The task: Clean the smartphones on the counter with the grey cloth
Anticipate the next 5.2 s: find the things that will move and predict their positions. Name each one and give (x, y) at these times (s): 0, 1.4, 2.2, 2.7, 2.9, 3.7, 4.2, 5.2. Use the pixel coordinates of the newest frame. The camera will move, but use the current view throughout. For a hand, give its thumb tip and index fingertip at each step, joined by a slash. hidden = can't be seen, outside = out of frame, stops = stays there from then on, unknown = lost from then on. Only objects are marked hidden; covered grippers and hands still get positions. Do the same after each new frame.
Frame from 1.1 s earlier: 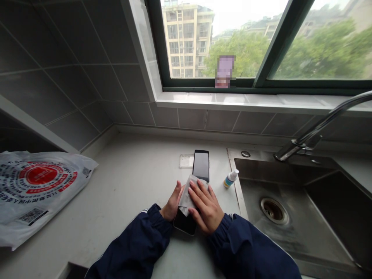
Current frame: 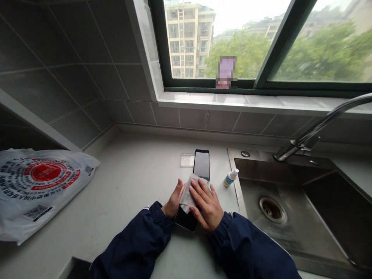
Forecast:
lilac smartphone: (189, 206) (186, 194) (183, 187) (186, 187) (188, 188) (192, 206) (190, 208) (189, 196)
grey cloth: (191, 192) (186, 201) (188, 194) (188, 197) (187, 197) (193, 191) (193, 189) (183, 203)
left hand: (181, 178)/(199, 178) (171, 173)/(192, 173) (166, 171)/(190, 172) (175, 173)/(191, 169) (176, 174)/(192, 169) (183, 179)/(201, 177) (186, 181)/(205, 183) (175, 173)/(197, 174)
right hand: (193, 206)/(190, 187) (189, 215)/(182, 200) (191, 211)/(184, 209) (190, 211)/(184, 201) (190, 211)/(183, 199) (196, 201)/(193, 183) (196, 200)/(195, 181) (186, 217)/(179, 201)

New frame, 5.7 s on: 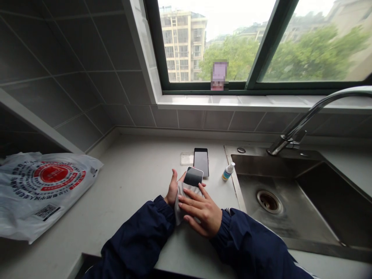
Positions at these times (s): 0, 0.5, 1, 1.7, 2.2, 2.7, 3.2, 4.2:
lilac smartphone: (190, 189) (190, 189) (194, 195) (192, 198) (192, 194) (192, 195) (192, 194) (186, 184)
grey cloth: (185, 201) (184, 202) (188, 193) (193, 184) (197, 183) (195, 184) (196, 185) (191, 192)
left hand: (175, 169)/(196, 170) (174, 169)/(196, 170) (178, 171)/(200, 172) (184, 173)/(204, 174) (180, 170)/(199, 170) (182, 172)/(199, 170) (180, 171)/(199, 169) (176, 168)/(191, 166)
right hand: (187, 217)/(178, 206) (187, 216)/(178, 207) (194, 200)/(186, 188) (198, 191)/(193, 176) (204, 186)/(198, 176) (201, 190)/(195, 177) (203, 187)/(198, 177) (194, 201)/(189, 193)

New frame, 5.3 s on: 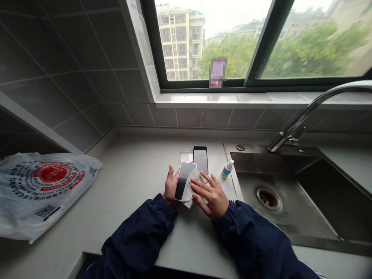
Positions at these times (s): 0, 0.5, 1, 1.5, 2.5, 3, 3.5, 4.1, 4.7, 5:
lilac smartphone: (185, 182) (190, 195) (188, 186) (185, 182) (191, 180) (194, 168) (197, 171) (190, 177) (180, 175) (183, 177)
grey cloth: (192, 188) (192, 182) (184, 196) (185, 196) (192, 190) (207, 187) (210, 183) (202, 192) (205, 188) (211, 181)
left hand: (173, 166)/(192, 164) (182, 172)/(199, 169) (174, 167)/(193, 167) (170, 166)/(189, 165) (179, 168)/(195, 166) (187, 172)/(187, 161) (184, 169)/(187, 164) (179, 180)/(193, 167) (167, 165)/(189, 167) (172, 165)/(194, 170)
right hand: (196, 195)/(190, 186) (193, 197)/(195, 173) (185, 216)/(181, 192) (187, 210)/(178, 199) (199, 200)/(190, 182) (207, 188)/(204, 175) (206, 180)/(204, 174) (201, 184)/(196, 178) (206, 179)/(202, 178) (217, 173)/(211, 173)

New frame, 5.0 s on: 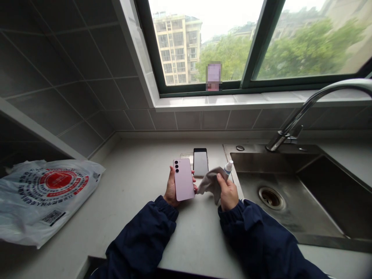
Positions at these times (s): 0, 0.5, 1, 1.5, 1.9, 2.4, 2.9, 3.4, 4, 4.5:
lilac smartphone: (184, 179) (192, 192) (189, 189) (187, 186) (188, 192) (190, 199) (190, 196) (187, 192) (187, 187) (188, 186)
grey cloth: (212, 182) (198, 180) (189, 192) (185, 196) (187, 189) (192, 182) (192, 181) (189, 182) (188, 187) (188, 192)
left hand: (172, 167)/(194, 172) (185, 172)/(205, 176) (182, 172)/(201, 178) (179, 171)/(195, 176) unknown
right hand: (217, 174)/(211, 174) (200, 192)/(200, 173) (186, 214)/(184, 188) (188, 214)/(183, 196) (186, 213)/(182, 192) (191, 202)/(188, 181) (192, 199)/(190, 179) (192, 201)/(188, 182) (193, 203)/(187, 187) (191, 210)/(184, 196)

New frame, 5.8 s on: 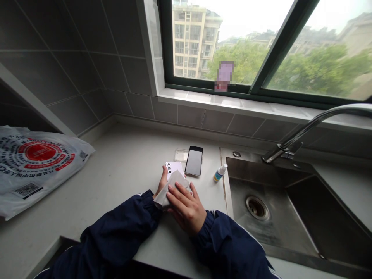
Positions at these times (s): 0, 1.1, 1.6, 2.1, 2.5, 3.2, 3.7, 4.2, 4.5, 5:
lilac smartphone: (176, 181) (181, 170) (185, 166) (183, 167) (178, 164) (179, 156) stops
grey cloth: (171, 190) (186, 183) (195, 184) (187, 193) (181, 201) (181, 201) (181, 201) (186, 202) (190, 199) (198, 192)
left hand: (165, 166)/(185, 175) (176, 167)/(186, 171) (177, 168)/(182, 162) (176, 168)/(178, 162) (173, 163)/(175, 159) (177, 154)/(178, 151) (177, 152)/(172, 146) (175, 151)/(165, 145) (174, 155)/(168, 148) (188, 171)/(191, 170)
right hand: (172, 208)/(167, 194) (194, 189)/(190, 180) (196, 181)/(195, 178) (189, 184)/(189, 186) (183, 190)/(185, 196) (183, 191)/(184, 197) (183, 191)/(185, 197) (186, 187)/(184, 189) (192, 182)/(191, 180) (201, 177)/(200, 173)

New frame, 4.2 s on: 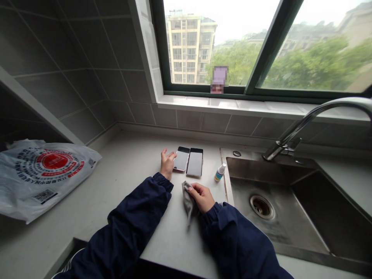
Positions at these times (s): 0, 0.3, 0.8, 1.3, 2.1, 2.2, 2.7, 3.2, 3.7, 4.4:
grey cloth: (188, 201) (192, 199) (200, 192) (201, 190) (197, 188) (197, 189) (193, 202) (194, 195) (203, 158) (190, 171)
black smartphone: (195, 163) (195, 163) (195, 163) (194, 163) (197, 160) (196, 159) (180, 166) (178, 168) (179, 175) (184, 178)
left hand: (175, 154)/(166, 149) (175, 157)/(169, 151) (188, 172)/(192, 170) (188, 172)/(191, 171) (186, 170)/(189, 169) (185, 168)/(186, 165) (171, 160)/(190, 161) (171, 162)/(188, 165) (175, 166)/(194, 172) (180, 168)/(198, 174)
right hand: (188, 187)/(186, 189) (193, 182)/(192, 180) (201, 177)/(201, 173) (199, 177)/(199, 174) (200, 172)/(199, 173) (199, 172)/(200, 174) (191, 182)/(189, 182) (195, 179)/(196, 174) (205, 162)/(208, 152) (190, 190)/(183, 183)

